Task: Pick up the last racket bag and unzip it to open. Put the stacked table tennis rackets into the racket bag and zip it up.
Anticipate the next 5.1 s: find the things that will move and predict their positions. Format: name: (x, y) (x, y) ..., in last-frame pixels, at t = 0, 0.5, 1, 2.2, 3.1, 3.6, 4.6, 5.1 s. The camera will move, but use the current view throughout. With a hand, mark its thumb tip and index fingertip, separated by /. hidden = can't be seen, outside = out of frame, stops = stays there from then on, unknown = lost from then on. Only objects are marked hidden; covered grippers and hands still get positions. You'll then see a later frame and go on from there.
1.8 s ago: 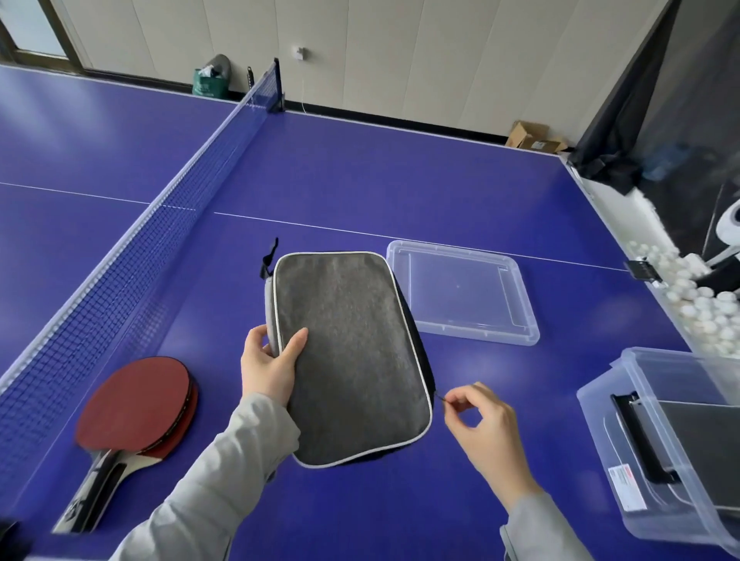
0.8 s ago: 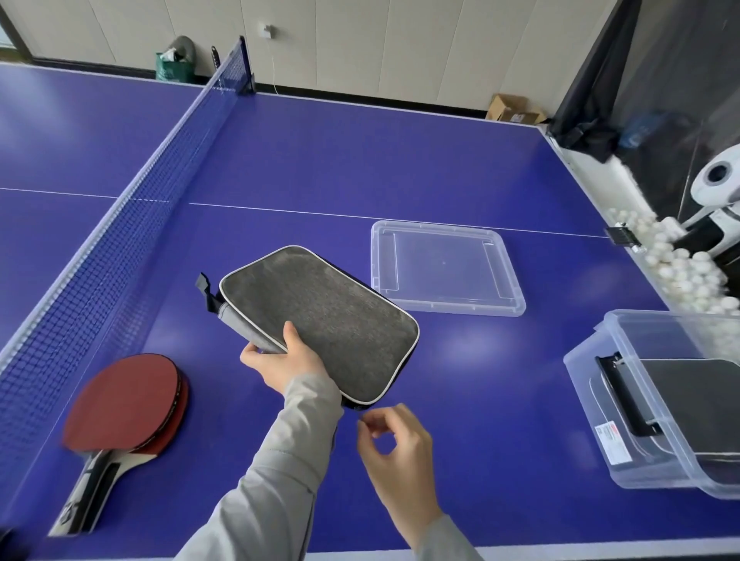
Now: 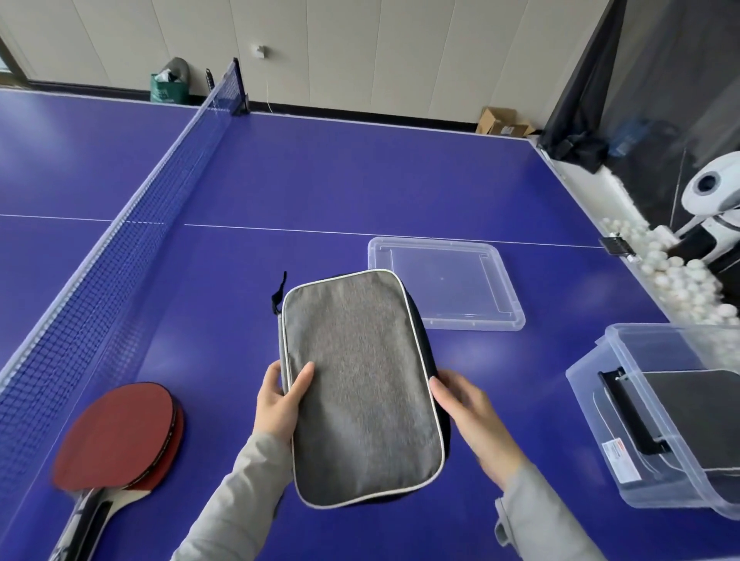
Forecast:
gray racket bag with white piping: (362, 386) (391, 382) (379, 412) (377, 448) stops
left hand: (312, 364)/(306, 364) (374, 376)/(337, 350) (391, 396)/(375, 366) (271, 445)/(272, 414) (354, 465)/(329, 429) (315, 453)/(292, 442) (110, 528)/(79, 537) (116, 521)/(90, 533)
right hand: (425, 382)/(418, 372) (409, 407)/(415, 393) (395, 427)/(382, 410) (490, 470)/(476, 423) (412, 463)/(418, 431) (416, 457)/(428, 418) (416, 461)/(429, 424) (410, 466)/(425, 430)

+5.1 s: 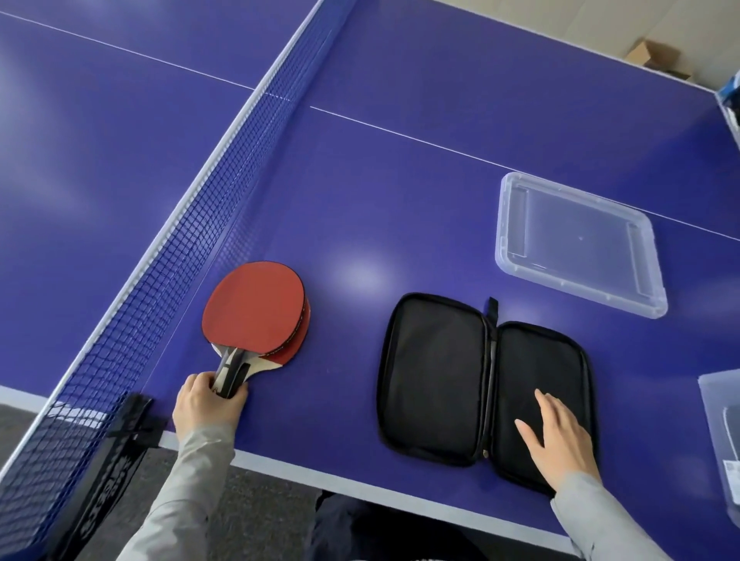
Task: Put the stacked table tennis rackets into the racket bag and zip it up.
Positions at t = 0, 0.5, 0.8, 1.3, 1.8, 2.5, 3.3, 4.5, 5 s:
gray racket bag with white piping: (487, 391) (487, 391) (487, 391) (487, 391) (487, 391) (487, 391) (487, 391) (505, 392) (570, 404)
stacked red table tennis rackets: (251, 324) (315, 317) (420, 343) (530, 378) (540, 383) (538, 384) (547, 390) stops
left hand: (245, 384)/(223, 386) (305, 376)/(290, 388) (406, 402)/(393, 409) (525, 438)/(507, 433) (547, 439)/(525, 438) (547, 443)/(524, 433) (569, 455)/(528, 429) (444, 440)/(444, 413) (616, 507)/(610, 466)
right hand: (521, 420)/(542, 390) (560, 433)/(584, 408) (593, 454)/(614, 429) (592, 462)/(601, 426) (585, 469)/(592, 433) (585, 469)/(590, 434) (584, 469)/(590, 435) (599, 465)/(607, 427) (613, 424)/(610, 399)

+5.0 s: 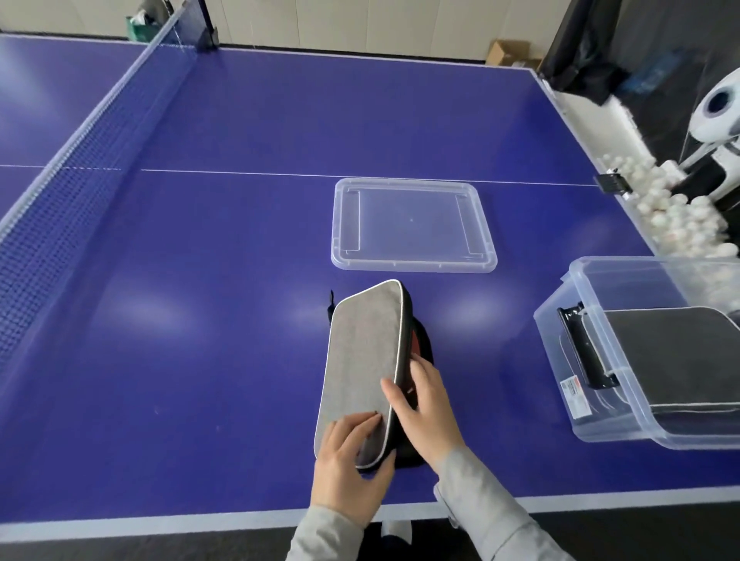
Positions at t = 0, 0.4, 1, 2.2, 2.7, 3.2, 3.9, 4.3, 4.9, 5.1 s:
gray racket bag with white piping: (368, 372) (375, 376) (385, 388) (385, 369) (355, 295) (350, 288) (350, 305) (360, 306) (384, 331) (389, 345)
left hand: (393, 457)/(385, 419) (322, 407)/(314, 397) (360, 370)/(331, 362) (366, 358)/(331, 345) (339, 295)/(299, 307) (335, 290)/(296, 307) (326, 302)/(286, 305) (334, 305)/(297, 293) (359, 330)/(330, 295) (366, 345)/(337, 301)
right hand: (384, 379)/(393, 357) (412, 385)/(420, 363) (429, 395)/(438, 379) (443, 368)/(448, 356) (374, 399)/(396, 398) (393, 385)/(394, 395) (460, 348)/(468, 356) (467, 335)/(474, 339) (466, 317)/(471, 321) (470, 315)/(473, 315)

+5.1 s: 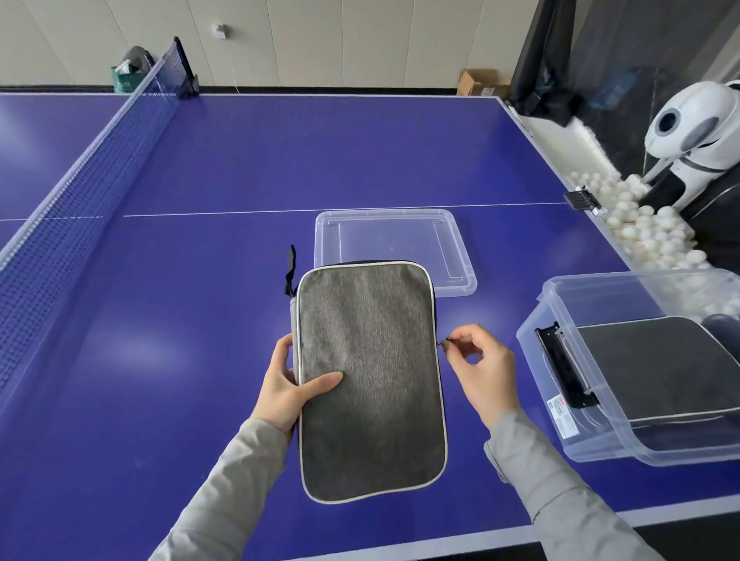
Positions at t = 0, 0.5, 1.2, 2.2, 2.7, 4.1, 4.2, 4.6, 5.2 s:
gray racket bag with white piping: (371, 379) (364, 392) (338, 399) (341, 381) (311, 296) (461, 337) (491, 338) (679, 356) outside
left hand: (345, 384)/(316, 340) (344, 395)/(331, 335) (331, 389)/(347, 331) (332, 374)/(327, 320) (292, 309)/(266, 306) (370, 342)/(363, 285) (393, 336)/(387, 285) (586, 351)/(552, 292) (715, 357)/(654, 308)
right hand: (447, 345)/(449, 345) (464, 327)/(466, 323) (434, 318)/(432, 313) (417, 306)/(419, 286) (386, 345)/(414, 319) (558, 356)/(569, 315) (596, 357)/(605, 318) outside outside

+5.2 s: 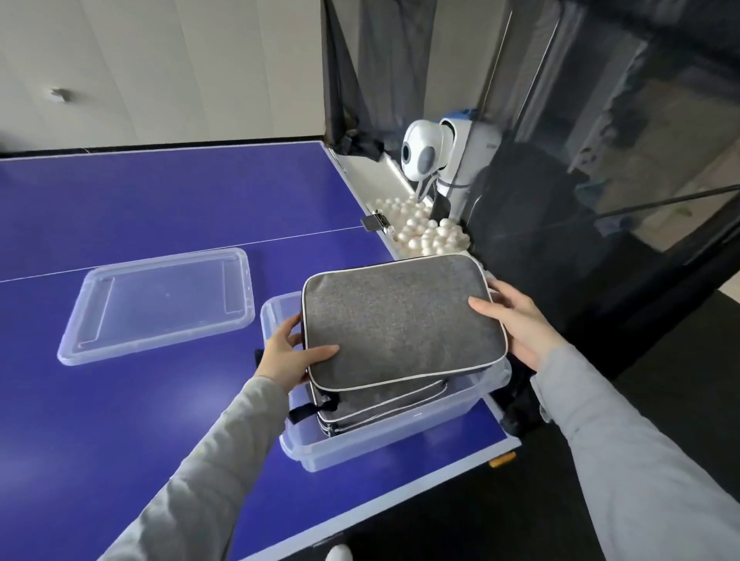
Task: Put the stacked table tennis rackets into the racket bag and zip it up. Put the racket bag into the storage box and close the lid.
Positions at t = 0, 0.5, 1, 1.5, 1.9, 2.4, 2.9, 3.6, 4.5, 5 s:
gray racket bag with white piping: (404, 322) (381, 341) (378, 356) (378, 352) stops
clear plastic box lid: (161, 303) (161, 303) (161, 303) (161, 303) (161, 303) (161, 303) (161, 303) (165, 299) (144, 257) (177, 238)
left hand: (336, 347)/(310, 312) (339, 368)/(314, 343) (339, 386)/(310, 365) (337, 378)/(298, 356) (322, 345)/(290, 309) (129, 362)/(70, 350) (51, 344)/(14, 334) (99, 326)/(66, 321) (72, 291)/(34, 284) (89, 275)/(41, 264)
right hand: (469, 301)/(470, 279) (427, 313)/(429, 297) (419, 337)/(426, 307) (419, 337)/(429, 306) (408, 300)/(413, 273) (299, 279)/(309, 252) (212, 282)/(233, 264) (234, 297)/(257, 287) (222, 258)/(243, 242) (273, 243)/(293, 223)

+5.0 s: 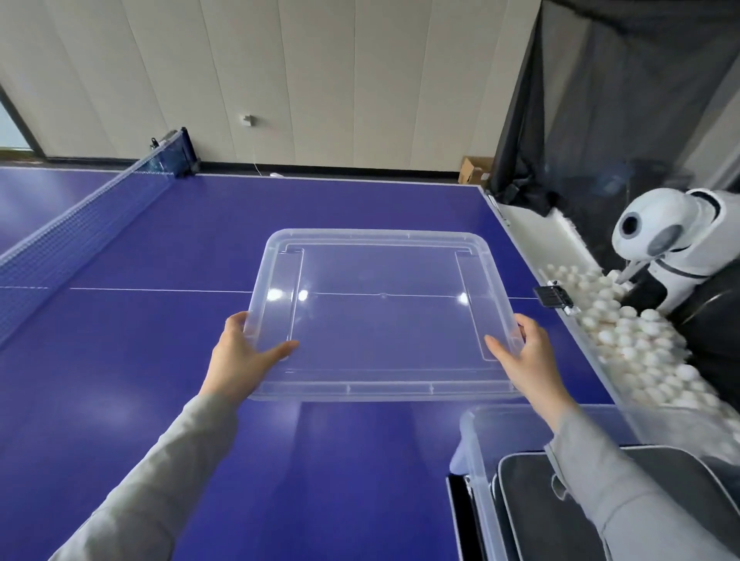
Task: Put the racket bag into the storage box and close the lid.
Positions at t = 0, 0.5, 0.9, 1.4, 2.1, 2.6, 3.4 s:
clear plastic box lid: (383, 311) (585, 433) (660, 524) (652, 544) (651, 553) (636, 544) (647, 548)
left hand: (295, 341)/(252, 315) (488, 483)/(411, 432) outside/(476, 514) outside/(480, 539) outside/(480, 548) (531, 553)/outside (535, 557)/(469, 528)
right hand: (487, 337)/(511, 315) (731, 467)/outside outside outside outside outside outside

